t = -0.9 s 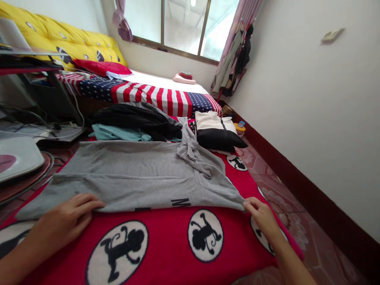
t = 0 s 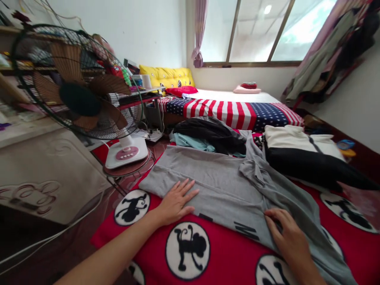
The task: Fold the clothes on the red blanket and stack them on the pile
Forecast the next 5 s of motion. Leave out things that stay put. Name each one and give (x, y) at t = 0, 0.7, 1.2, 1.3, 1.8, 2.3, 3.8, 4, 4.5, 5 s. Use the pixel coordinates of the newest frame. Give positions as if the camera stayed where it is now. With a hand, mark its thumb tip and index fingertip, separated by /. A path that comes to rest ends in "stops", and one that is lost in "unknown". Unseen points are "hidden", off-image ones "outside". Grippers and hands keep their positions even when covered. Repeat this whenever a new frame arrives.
gray long-sleeve shirt with black lettering: (220, 190) (217, 189) (210, 184) (210, 184) (209, 184) (209, 184) (216, 189) (216, 189) (217, 189) (220, 188)
left hand: (194, 210)/(199, 192) (181, 179)/(180, 171) (237, 209)/(241, 196) (235, 208)/(239, 195) (215, 178)/(214, 168) (226, 199)/(225, 180) (218, 164)/(220, 161) (225, 157)/(227, 156) (212, 159)/(216, 160) (201, 151)/(208, 153)
right hand: (268, 218)/(266, 215) (269, 216)/(264, 215) (272, 194)/(269, 191) (262, 184)/(267, 176) (242, 173)/(240, 167) (264, 220)/(260, 221) (281, 209)/(285, 191) (286, 199)/(286, 195) (291, 211)/(287, 206) (307, 209)/(309, 210)

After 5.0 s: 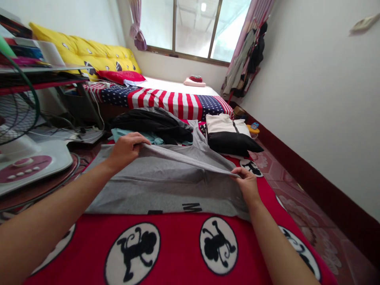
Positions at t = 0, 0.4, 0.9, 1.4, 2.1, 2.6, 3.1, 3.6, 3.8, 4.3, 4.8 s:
left hand: (141, 146)/(150, 146) (114, 180)/(125, 183) (112, 188)/(119, 189) (123, 175)/(123, 173) (157, 191)/(156, 174) (149, 191)/(147, 173) (162, 210)/(169, 208) (163, 209)/(166, 215) (166, 210)/(167, 217) (190, 200)/(195, 185) (158, 188)/(160, 172)
right hand: (230, 175)/(232, 175) (230, 203)/(227, 203) (221, 189)/(220, 193) (195, 171)/(194, 172) (163, 193)/(160, 178) (195, 195)/(191, 184) (247, 213)/(248, 204) (257, 214)/(259, 218) (261, 216)/(258, 213) (217, 197)/(216, 185) (192, 186)/(193, 173)

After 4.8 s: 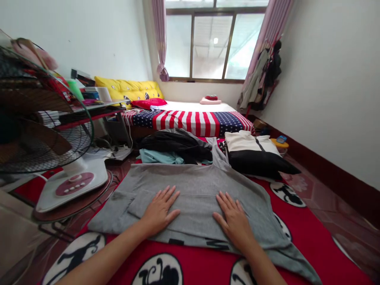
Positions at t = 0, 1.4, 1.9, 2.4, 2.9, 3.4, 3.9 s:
gray long-sleeve shirt with black lettering: (189, 203) (203, 201) (184, 196) (185, 203) (187, 204) (187, 207) (187, 213)
right hand: (214, 212)/(215, 196) (219, 211)/(216, 201) (238, 203)/(252, 192) (241, 209)/(238, 206) (248, 205)/(231, 194) (259, 190)/(266, 188) (317, 213)/(328, 215)

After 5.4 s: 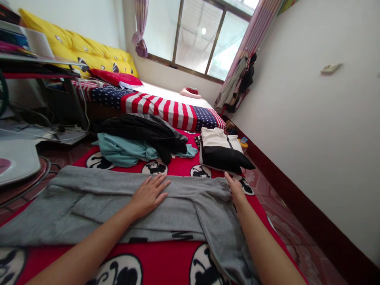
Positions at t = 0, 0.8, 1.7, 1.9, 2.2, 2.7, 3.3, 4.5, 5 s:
gray long-sleeve shirt with black lettering: (151, 209) (160, 208) (158, 200) (159, 200) (159, 203) (155, 207) (152, 206) (149, 206) (148, 208)
left hand: (167, 194)/(172, 181) (169, 195)/(172, 181) (66, 183)/(82, 183) (56, 192)/(72, 190) (92, 181)/(102, 171) (148, 190)/(152, 176) (154, 205)/(158, 194) (176, 251)/(175, 256) (136, 225)/(140, 230)
right hand: (224, 175)/(225, 178) (204, 189)/(205, 179) (209, 194)/(204, 186) (208, 192)/(204, 185) (207, 191)/(206, 180) (203, 187)/(205, 177) (254, 245)/(250, 228) (223, 216)/(210, 196) (223, 196)/(225, 197)

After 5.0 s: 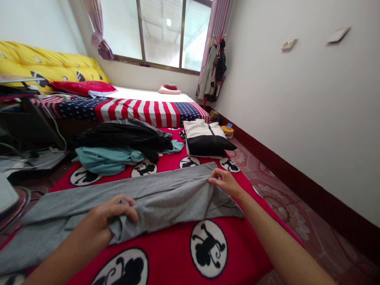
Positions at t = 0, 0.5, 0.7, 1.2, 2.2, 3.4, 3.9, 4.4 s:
gray long-sleeve shirt with black lettering: (140, 204) (144, 201) (145, 202) (141, 202) (145, 201) (145, 204) stops
left hand: (129, 220)/(135, 224) (110, 196)/(117, 195) (114, 192)/(117, 190) (185, 203)/(191, 190) (168, 204)/(172, 194) (121, 186)/(127, 182) (152, 194)/(152, 180) (165, 196)/(169, 186)
right hand: (210, 178)/(212, 179) (202, 163)/(202, 161) (213, 167)/(213, 166) (211, 172)/(211, 174) (191, 196)/(192, 190) (194, 173)/(192, 166) (175, 191)/(175, 176) (215, 178)/(215, 172)

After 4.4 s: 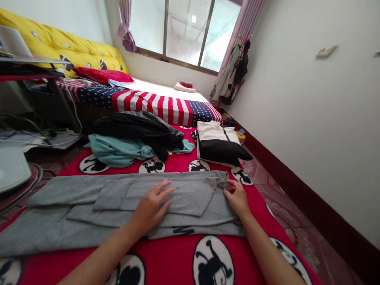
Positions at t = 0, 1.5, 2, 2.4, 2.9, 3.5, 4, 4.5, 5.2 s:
gray long-sleeve shirt with black lettering: (151, 204) (156, 206) (153, 205) (153, 204) (153, 203) (169, 207) (184, 202) (201, 202) (200, 202)
left hand: (172, 201)/(177, 190) (165, 199)/(161, 182) (129, 197)/(123, 181) (67, 201)/(54, 190) (68, 195)/(48, 196) (107, 199)/(116, 192) (124, 198)/(126, 192) (163, 198)/(159, 189) (176, 177)/(176, 171)
right hand: (226, 189)/(226, 181) (205, 193)/(208, 179) (163, 210)/(165, 190) (164, 209)/(165, 191) (164, 208)/(166, 192) (84, 219)/(113, 182) (192, 185)/(193, 178) (230, 194)/(230, 188) (220, 182)/(219, 178)

